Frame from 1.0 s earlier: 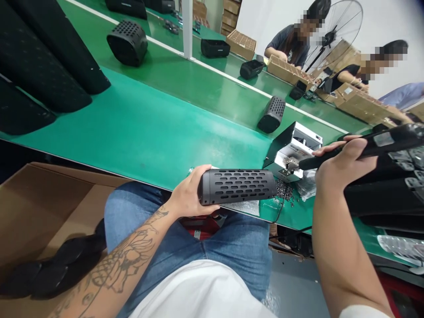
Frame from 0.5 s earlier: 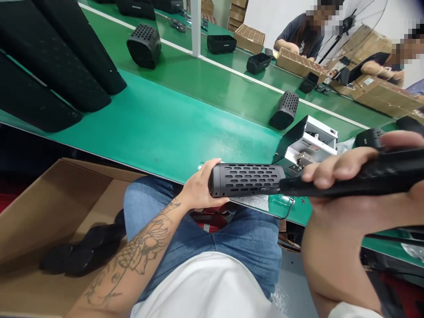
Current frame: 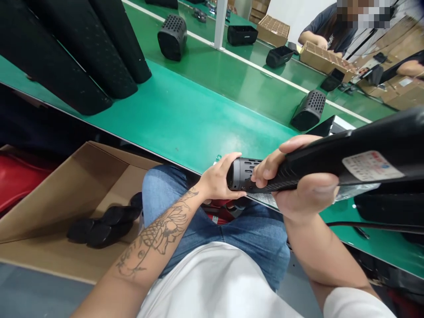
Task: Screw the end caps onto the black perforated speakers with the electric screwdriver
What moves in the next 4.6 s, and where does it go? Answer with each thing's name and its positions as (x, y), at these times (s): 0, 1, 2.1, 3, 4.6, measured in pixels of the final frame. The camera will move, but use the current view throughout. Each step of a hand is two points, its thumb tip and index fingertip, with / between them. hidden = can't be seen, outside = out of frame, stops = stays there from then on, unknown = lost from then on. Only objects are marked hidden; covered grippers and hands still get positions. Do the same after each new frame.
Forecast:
black electric screwdriver: (344, 161) (397, 167) outside (415, 184) hidden
left hand: (244, 193)/(241, 154) (244, 195)/(235, 161) (268, 188)/(272, 164) (269, 188)/(272, 164) (252, 189)/(259, 158)

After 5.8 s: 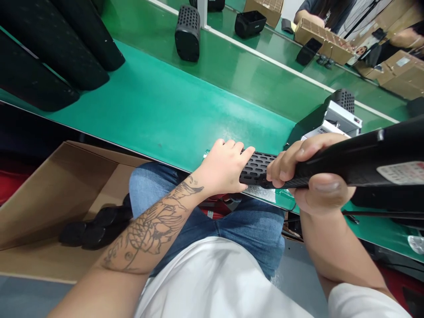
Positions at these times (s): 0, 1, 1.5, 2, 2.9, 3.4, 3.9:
black electric screwdriver: (351, 161) (413, 137) (414, 160) (395, 133) (356, 142) (307, 154) (287, 147)
black perforated speaker: (246, 167) (268, 164) (258, 168) (253, 169) (256, 168) (241, 169) (235, 170)
left hand: (243, 183)/(249, 152) (232, 160)/(234, 139) (230, 189)/(228, 142) (231, 188)/(230, 144) (230, 187)/(227, 145) (236, 191)/(232, 144) (236, 192)/(234, 146)
right hand: (309, 180)/(302, 162) (401, 119)/(383, 130) unknown

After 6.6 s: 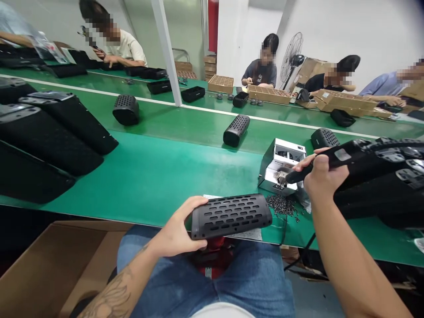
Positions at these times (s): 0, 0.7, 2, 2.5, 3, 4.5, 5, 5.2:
black electric screwdriver: (335, 159) (320, 226) (305, 220) (323, 165) (273, 230) (253, 220) (315, 163) (302, 171)
black perforated speaker: (231, 216) (227, 217) (225, 218) (227, 216) (222, 219) (216, 221) (223, 218) (223, 218)
left hand: (202, 239)/(206, 203) (209, 237)/(206, 199) (211, 239)/(206, 201) (214, 238)/(207, 199) (215, 241)/(208, 200) stops
right hand: (316, 153)/(316, 156) (354, 249)/(319, 210) (311, 231)/(296, 212) (306, 159)/(307, 159) (294, 255)/(270, 212) (253, 239)/(245, 212) (303, 155)/(305, 160) unknown

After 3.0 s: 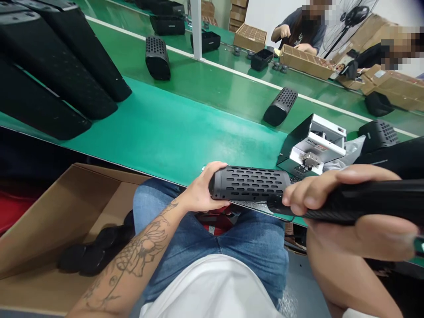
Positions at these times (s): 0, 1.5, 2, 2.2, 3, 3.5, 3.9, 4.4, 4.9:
black electric screwdriver: (354, 202) (323, 187) (372, 146) (361, 150) (272, 182) (273, 177) (332, 194) (382, 145) (378, 155)
black perforated speaker: (250, 185) (246, 184) (252, 185) (253, 184) (240, 183) (240, 184) (246, 184) (248, 187) (244, 178)
left hand: (228, 205)/(227, 166) (228, 205)/(228, 167) (230, 203)/(230, 167) (230, 204)/(230, 167) (233, 206)/(231, 167) (234, 205)/(232, 168) (235, 210)/(221, 177) (256, 227)/(277, 222) (262, 197)/(262, 169)
right hand: (405, 235)/(350, 182) (325, 207)/(302, 178) (358, 134)/(358, 140) unknown

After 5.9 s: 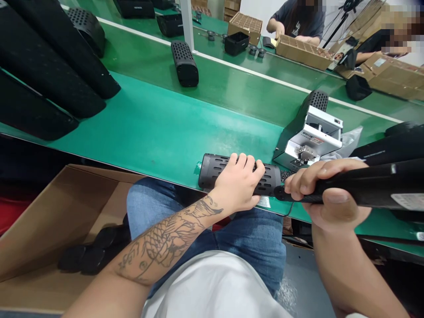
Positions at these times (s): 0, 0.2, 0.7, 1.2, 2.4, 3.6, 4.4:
black electric screwdriver: (358, 187) (355, 188) (373, 139) (348, 184) (310, 170) hidden (272, 161)
left hand: (257, 192)/(258, 164) (257, 192)/(258, 163) (259, 196)/(257, 162) (234, 193)/(239, 159) (235, 194)/(238, 163) (227, 199)/(223, 158) (228, 198)/(225, 160)
right hand: (331, 195)/(321, 180) (330, 197)/(321, 181) (362, 130)/(362, 134) outside/(377, 147) (259, 192)/(256, 167) unknown

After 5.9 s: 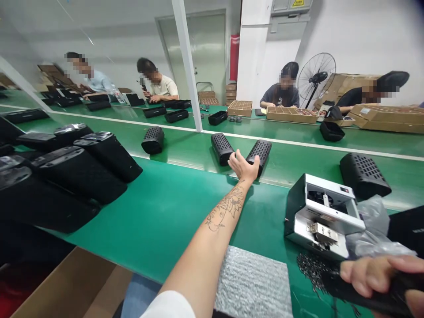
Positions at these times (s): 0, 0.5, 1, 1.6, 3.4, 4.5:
black perforated speaker: (259, 156) (264, 169) stops
black perforated speaker: (222, 148) (217, 148) (239, 268) (244, 282) stops
left hand: (254, 157)/(238, 150) (224, 157)/(210, 152) (201, 297)/(211, 248) (207, 306)/(219, 260) (225, 311)/(222, 251) (226, 311)/(221, 257)

